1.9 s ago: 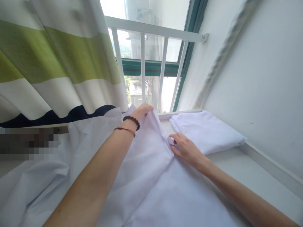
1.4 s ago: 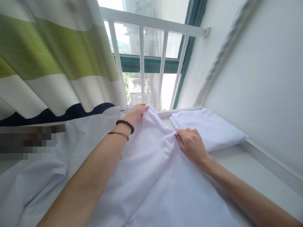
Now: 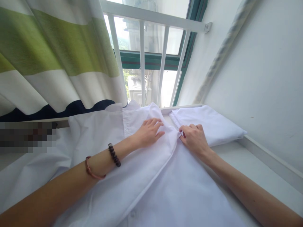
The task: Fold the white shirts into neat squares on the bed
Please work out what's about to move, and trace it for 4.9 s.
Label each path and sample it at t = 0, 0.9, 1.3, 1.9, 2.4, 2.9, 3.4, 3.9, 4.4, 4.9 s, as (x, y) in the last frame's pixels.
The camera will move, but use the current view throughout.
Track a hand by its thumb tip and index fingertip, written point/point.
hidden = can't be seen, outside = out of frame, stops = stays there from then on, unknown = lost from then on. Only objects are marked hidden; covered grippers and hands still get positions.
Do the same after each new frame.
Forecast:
white long-sleeved shirt: (144, 177) (141, 183) (136, 186) (127, 198) (116, 214) (109, 219) outside (104, 226) outside (102, 226)
left hand: (162, 132)/(163, 126) (142, 137)/(137, 127) (137, 142)/(129, 146) (95, 185)/(89, 186) outside/(79, 215) outside/(64, 220) outside/(57, 198) outside/(63, 209) outside/(48, 225) outside
right hand: (181, 133)/(179, 133) (183, 136)/(177, 135) (182, 136)/(178, 139) (165, 148)/(158, 147) outside/(86, 216) outside/(81, 216) (97, 224)/(77, 225) outside outside outside

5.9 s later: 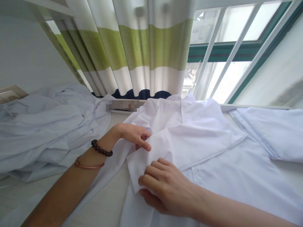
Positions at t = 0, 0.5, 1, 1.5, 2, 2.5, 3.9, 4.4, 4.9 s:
white long-sleeved shirt: (188, 165) (191, 165) (190, 164) (190, 163) (193, 165) (191, 167) (189, 182) (193, 180) (189, 174)
left hand: (150, 156)/(150, 151) (141, 154)/(156, 146) unknown
right hand: (144, 191)/(145, 190) (192, 165)/(182, 161) (202, 145)/(194, 143) (203, 110)/(198, 110) (193, 117)/(190, 113) (174, 155)/(170, 150) (143, 211)/(140, 198) (189, 128)/(185, 121) (201, 121)/(200, 115)

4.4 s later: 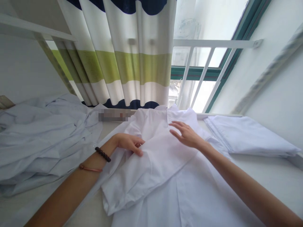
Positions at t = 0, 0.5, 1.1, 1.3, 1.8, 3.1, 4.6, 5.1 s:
white long-sleeved shirt: (173, 173) (173, 172) (174, 170) (174, 170) (173, 165) (178, 168) hidden (177, 166)
left hand: (142, 159)/(150, 156) (135, 163)/(142, 150) (167, 171)/(173, 155) (163, 185)/(172, 160) (171, 149)/(173, 142) (163, 155)/(166, 143) unknown
right hand: (171, 133)/(169, 128) (182, 128)/(182, 123) (183, 124)/(184, 119) (182, 124)/(184, 119) (186, 116)/(191, 110) (181, 122)/(187, 116) unknown

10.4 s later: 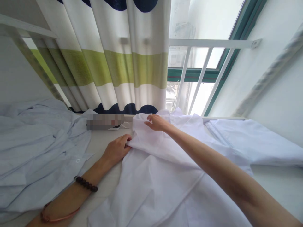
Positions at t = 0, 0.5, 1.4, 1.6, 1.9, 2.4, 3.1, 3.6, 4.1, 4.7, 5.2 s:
white long-sleeved shirt: (180, 177) (179, 168) (179, 179) (178, 179) (180, 182) (180, 183) (178, 182) (177, 175) (177, 169) (176, 169) (172, 170)
left hand: (130, 145)/(130, 143) (127, 143)/(125, 143) (130, 144)/(129, 141) (129, 143)/(129, 141) (128, 144)/(129, 142) (130, 148)/(132, 146) (131, 147)/(130, 145) (129, 148)/(133, 150) (127, 148)/(127, 143) (125, 144)/(126, 145) (120, 143)/(121, 145)
right hand: (146, 123)/(148, 121) (146, 116)/(147, 118) (200, 143)/(203, 142) unknown

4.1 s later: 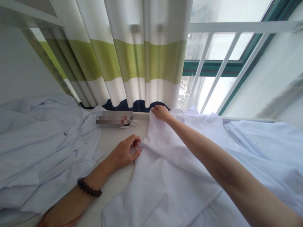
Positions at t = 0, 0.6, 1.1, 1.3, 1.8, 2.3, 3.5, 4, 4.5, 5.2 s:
white long-sleeved shirt: (195, 175) (194, 175) (188, 175) (188, 177) (189, 186) (187, 183) (191, 188) (196, 189) (194, 188) (193, 189)
left hand: (139, 148)/(139, 143) (137, 144)/(138, 146) (131, 143)/(132, 144) (130, 143)/(131, 145) (168, 144)/(167, 144) (178, 144)/(175, 134) (180, 157)/(194, 146) (181, 155)/(190, 153) (185, 145)/(179, 144) (186, 146)/(182, 144)
right hand: (152, 108)/(153, 111) (151, 107)/(152, 110) (152, 117)/(149, 112) (158, 117)/(157, 109) (214, 151)/(208, 141) (224, 152)/(229, 150) (203, 136)/(202, 137) unknown

